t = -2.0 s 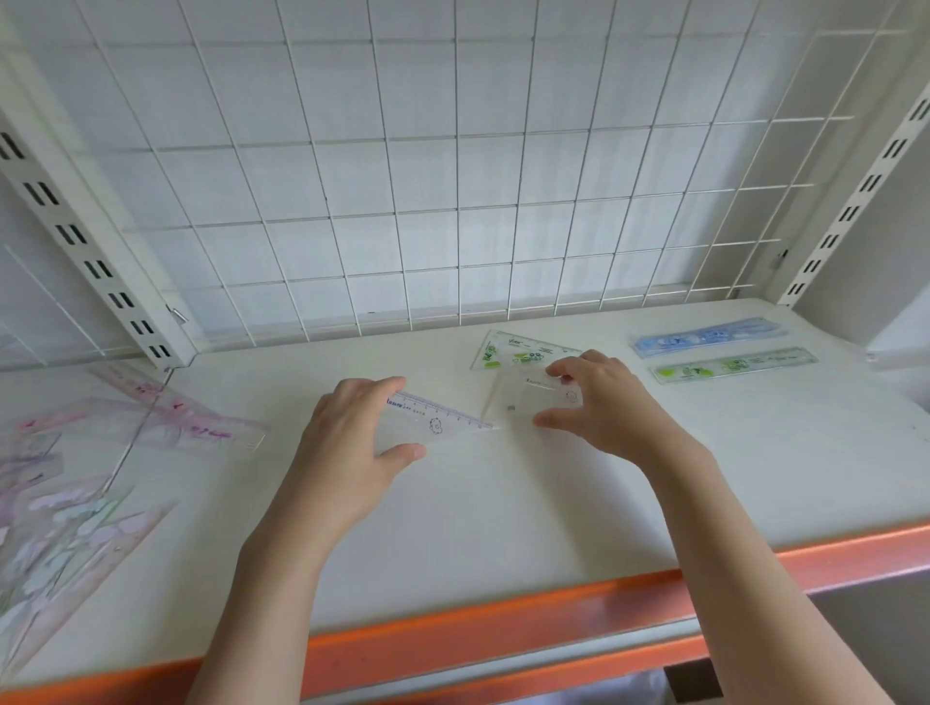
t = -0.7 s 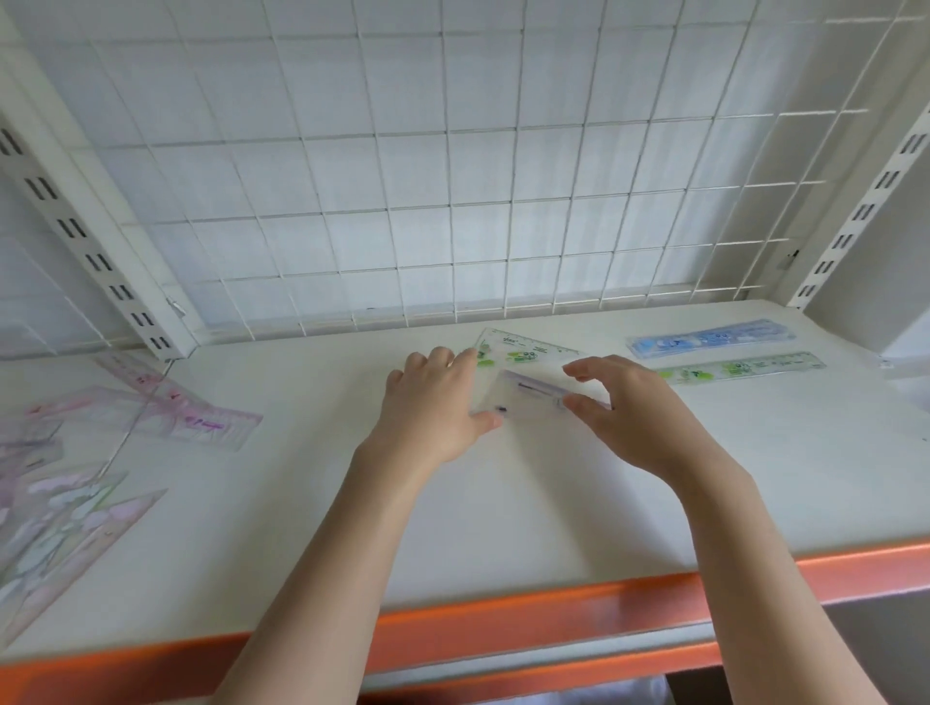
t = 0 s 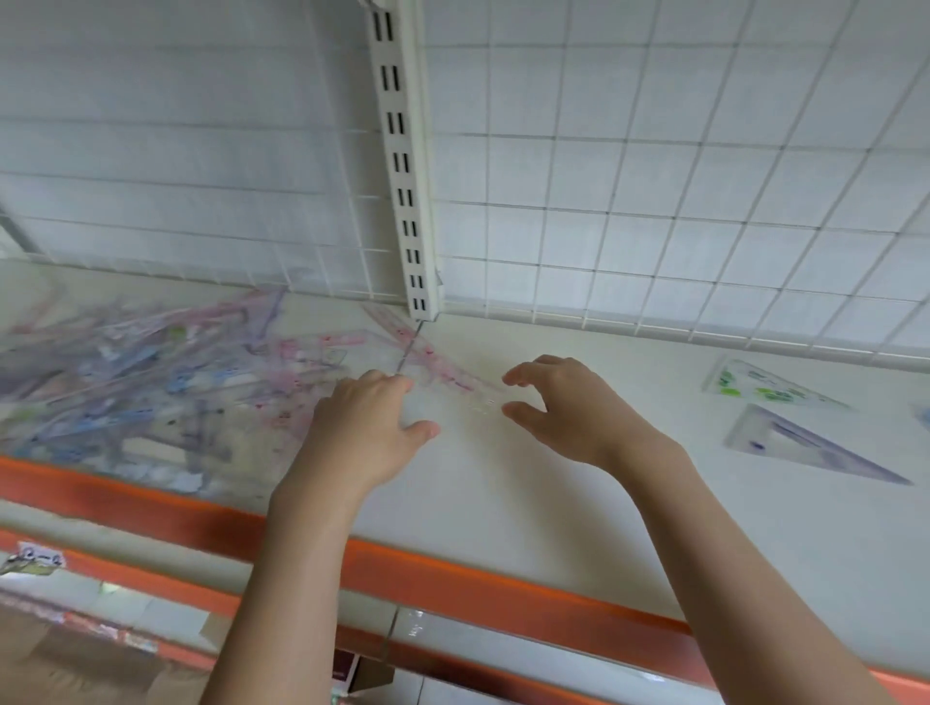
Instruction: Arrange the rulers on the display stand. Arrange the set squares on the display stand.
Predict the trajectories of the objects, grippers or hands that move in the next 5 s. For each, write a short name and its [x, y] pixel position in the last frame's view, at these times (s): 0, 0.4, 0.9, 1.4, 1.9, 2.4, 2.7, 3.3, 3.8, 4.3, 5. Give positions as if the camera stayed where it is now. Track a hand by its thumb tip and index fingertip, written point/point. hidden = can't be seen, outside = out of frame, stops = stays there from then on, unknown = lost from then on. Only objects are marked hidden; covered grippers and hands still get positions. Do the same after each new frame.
wide clear pink stencil ruler: [439, 366] [439, 366] [434, 367] [444, 374] [444, 364] [513, 362] [534, 371] [537, 375] [531, 376] [518, 377] [545, 358]
narrow pink patterned ruler: [328, 343] [328, 343] [328, 343] [328, 343] [390, 349] [450, 355] [455, 357] [446, 359] [442, 358] [444, 358] [467, 347]
left hand: [440, 419]/[410, 384] [360, 419]/[336, 393] [361, 403]/[344, 363] [383, 405]/[370, 365] [370, 375]/[370, 344] [399, 340]/[435, 325] [412, 331]/[444, 327] [404, 335]/[429, 330] [402, 353]/[417, 335] [400, 360]/[411, 338] [416, 340]/[422, 341]
right hand: [501, 395]/[498, 369] [443, 389]/[481, 372] [461, 409]/[497, 389] [472, 418]/[496, 393] [495, 416]/[482, 400] [553, 414]/[546, 402] [573, 427]/[570, 416] [580, 435]/[572, 423] [575, 430]/[566, 420] [559, 428]/[552, 419] [579, 432]/[567, 414]

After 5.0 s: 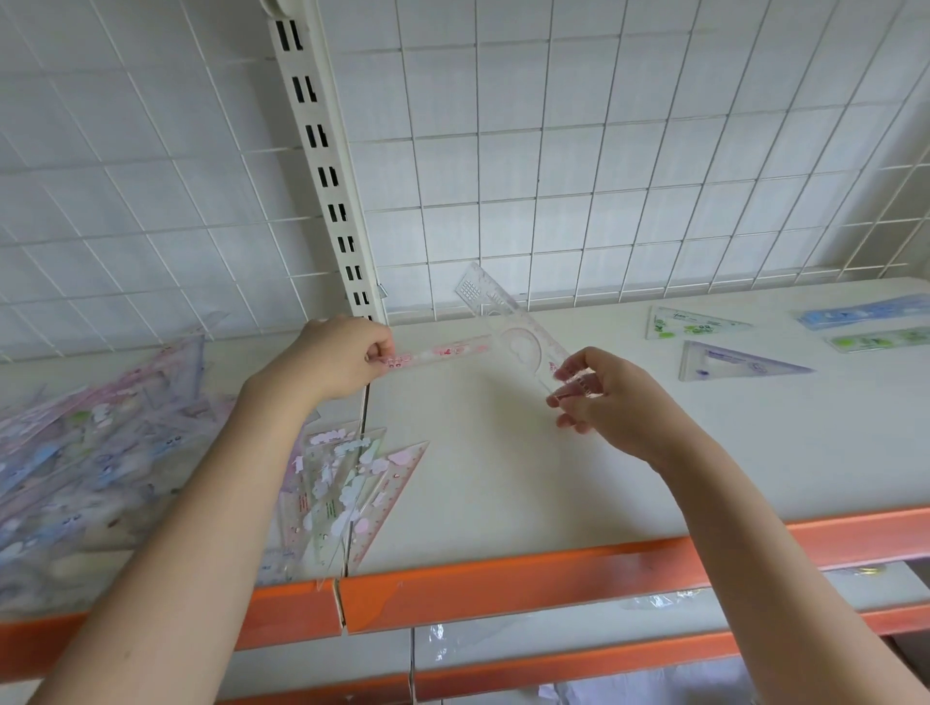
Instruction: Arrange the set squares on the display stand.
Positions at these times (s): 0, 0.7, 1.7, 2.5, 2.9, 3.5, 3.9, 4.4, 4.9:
wide clear pink stencil ruler: [520, 342] [767, 285] outside outside outside stops
narrow pink patterned ruler: [424, 355] [628, 349] [799, 352] [877, 351] [896, 352] outside outside outside outside
left hand: [383, 356]/[389, 356] [623, 375]/[593, 350] [806, 374]/[771, 351] [878, 373]/[854, 335] [895, 371]/[877, 339] outside/[929, 341] outside outside [827, 353]/[808, 332]
right hand: [571, 401]/[558, 386] [782, 336]/[785, 329] outside outside outside outside outside outside [928, 376]/[910, 363]

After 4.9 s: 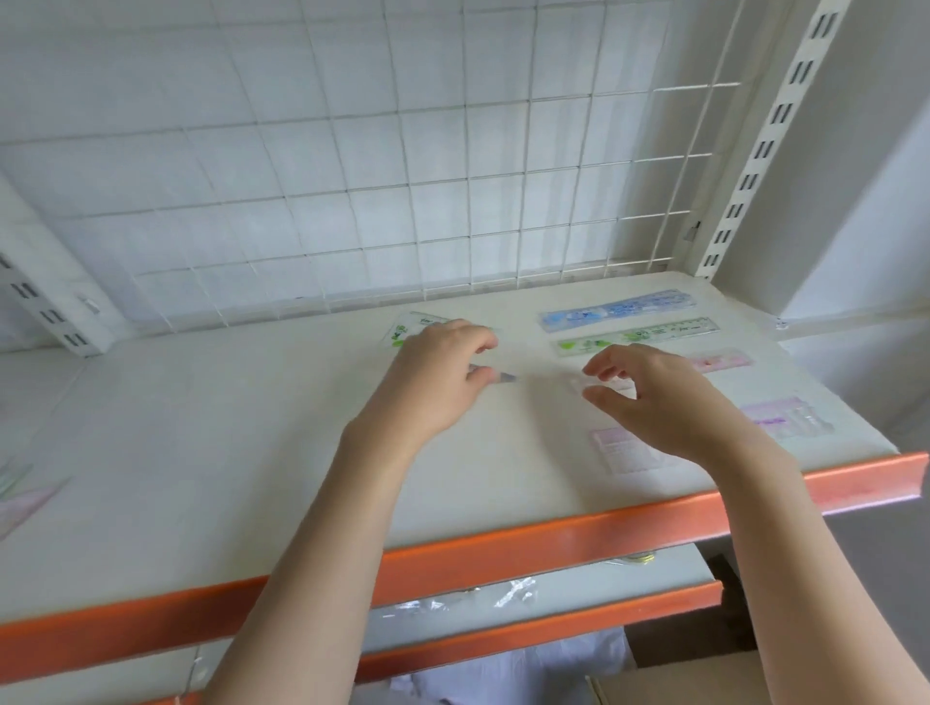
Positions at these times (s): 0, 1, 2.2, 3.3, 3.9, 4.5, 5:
green patterned set square: hidden outside outside [238, 389] [315, 340] [339, 324] [364, 313]
small pink patterned isosceles set square: [22, 509] [22, 509] [7, 525] [380, 399] [418, 378] [452, 392] [469, 402]
left hand: [495, 365]/[491, 342] outside outside [252, 413]/[217, 372] [332, 359]/[301, 311] [325, 285]/[310, 246] [347, 282]/[328, 283]
right hand: [584, 385]/[581, 371] [66, 497]/[77, 460] outside [379, 374]/[366, 289] [441, 354]/[448, 342] [478, 362]/[470, 355] [494, 380]/[493, 377]

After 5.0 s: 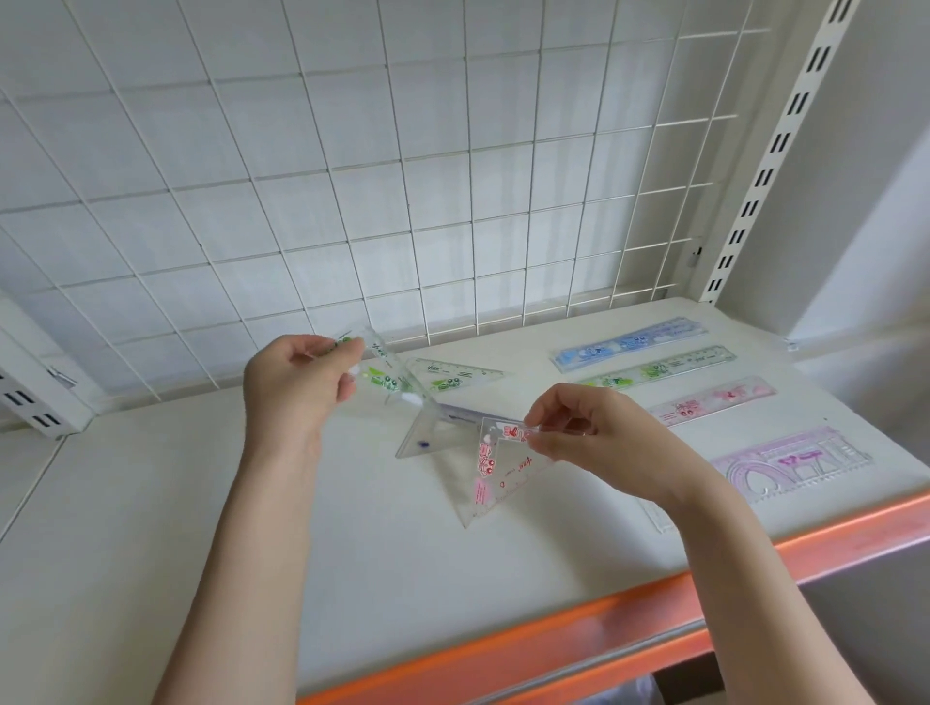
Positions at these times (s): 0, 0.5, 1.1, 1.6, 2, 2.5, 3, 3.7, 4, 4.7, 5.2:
green patterned set square: [378, 371] [442, 367] [444, 375] stops
small pink patterned isosceles set square: [501, 462] [500, 474] [480, 487] [419, 503] [292, 469] [234, 414] [194, 422] stops
left hand: [358, 339]/[338, 343] [414, 356]/[396, 341] [436, 385]/[401, 349] [376, 378]/[357, 353] [144, 467]/[135, 447] [1, 536]/[1, 508] outside outside outside outside outside
right hand: [527, 437]/[526, 434] [535, 461]/[541, 456] [497, 501]/[495, 451] [434, 529]/[420, 460] [297, 493]/[298, 435] [231, 434]/[248, 383] [183, 447]/[210, 382] outside outside outside/[8, 543] outside

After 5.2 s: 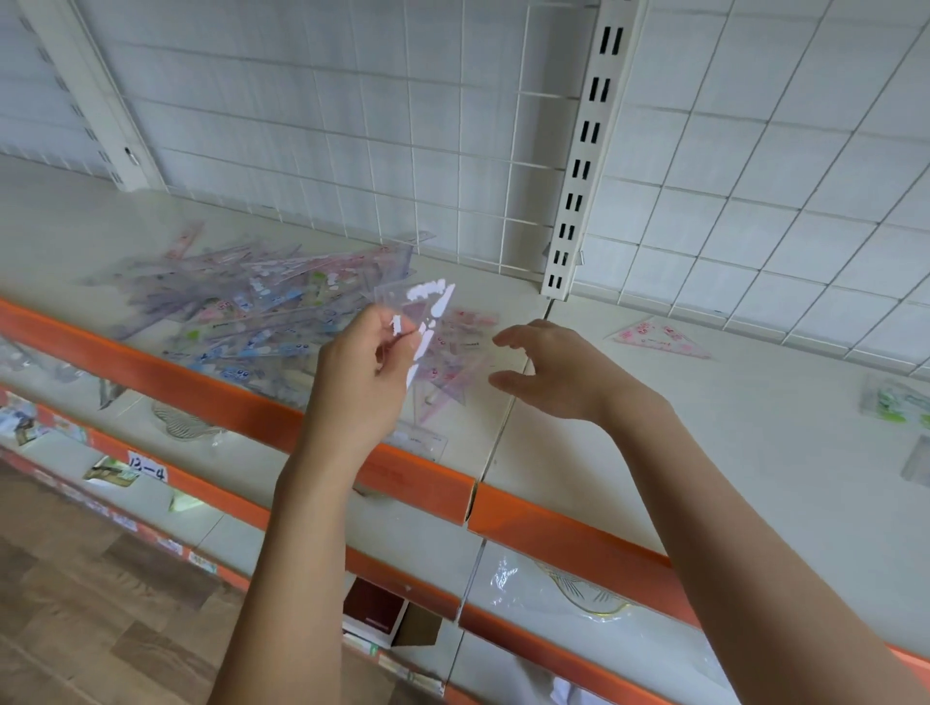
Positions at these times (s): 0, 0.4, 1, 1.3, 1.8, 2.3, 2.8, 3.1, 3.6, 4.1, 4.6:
long pink patterned set square: [417, 320] [391, 325] [543, 293] [693, 334] [854, 399] outside outside outside outside outside outside
clear set square with pink edge: [448, 381] [445, 390] [649, 410] [824, 456] outside outside outside outside outside outside outside
left hand: [414, 331]/[414, 332] [384, 344]/[383, 337] [531, 307]/[564, 277] [742, 344]/[715, 303] [879, 441]/[860, 356] outside outside [927, 367]/[922, 352] outside/[929, 390] outside outside
right hand: [488, 372]/[491, 333] [433, 399]/[466, 345] [635, 386]/[632, 396] [796, 430]/[786, 437] outside outside outside outside outside outside outside

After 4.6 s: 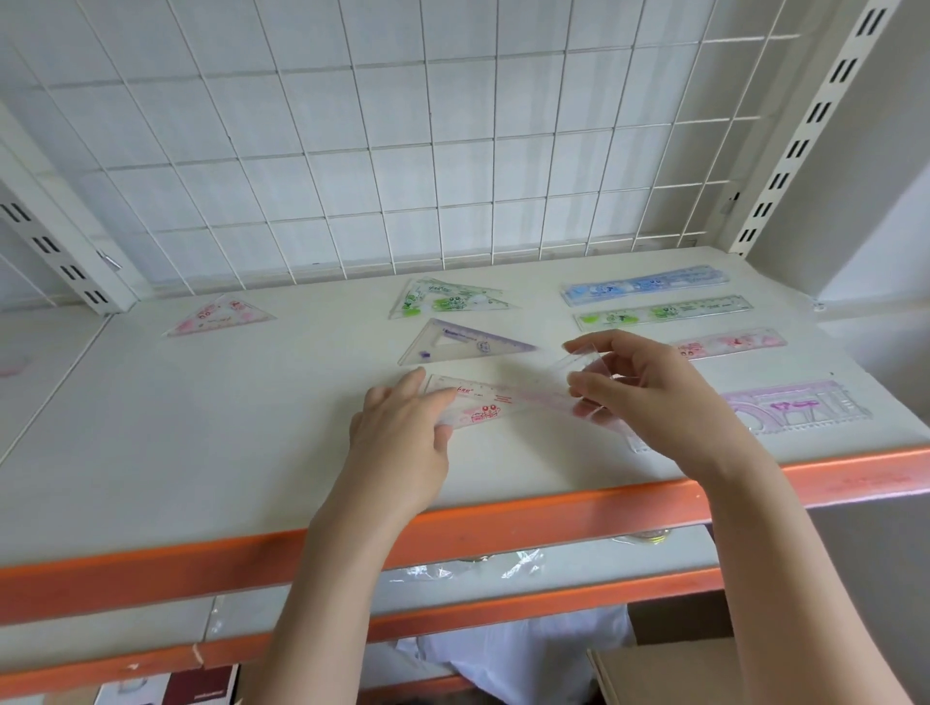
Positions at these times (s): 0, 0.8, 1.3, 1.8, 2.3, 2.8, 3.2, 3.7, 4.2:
long pink patterned set square: [472, 403] [414, 411] stops
clear set square with pink edge: [574, 385] [358, 393] [175, 383] [171, 371] [169, 374] [133, 380] [142, 381] [152, 381] [120, 375]
left hand: [439, 408]/[453, 367] [236, 412]/[256, 370] outside/[8, 395] outside outside outside outside outside outside
right hand: [572, 374]/[560, 352] [393, 362]/[378, 345] [213, 348]/[216, 326] [182, 371]/[226, 332] [172, 390]/[242, 358] [178, 351]/[184, 349] [192, 341]/[211, 335] [188, 363]/[210, 367] [130, 387]/[175, 364]

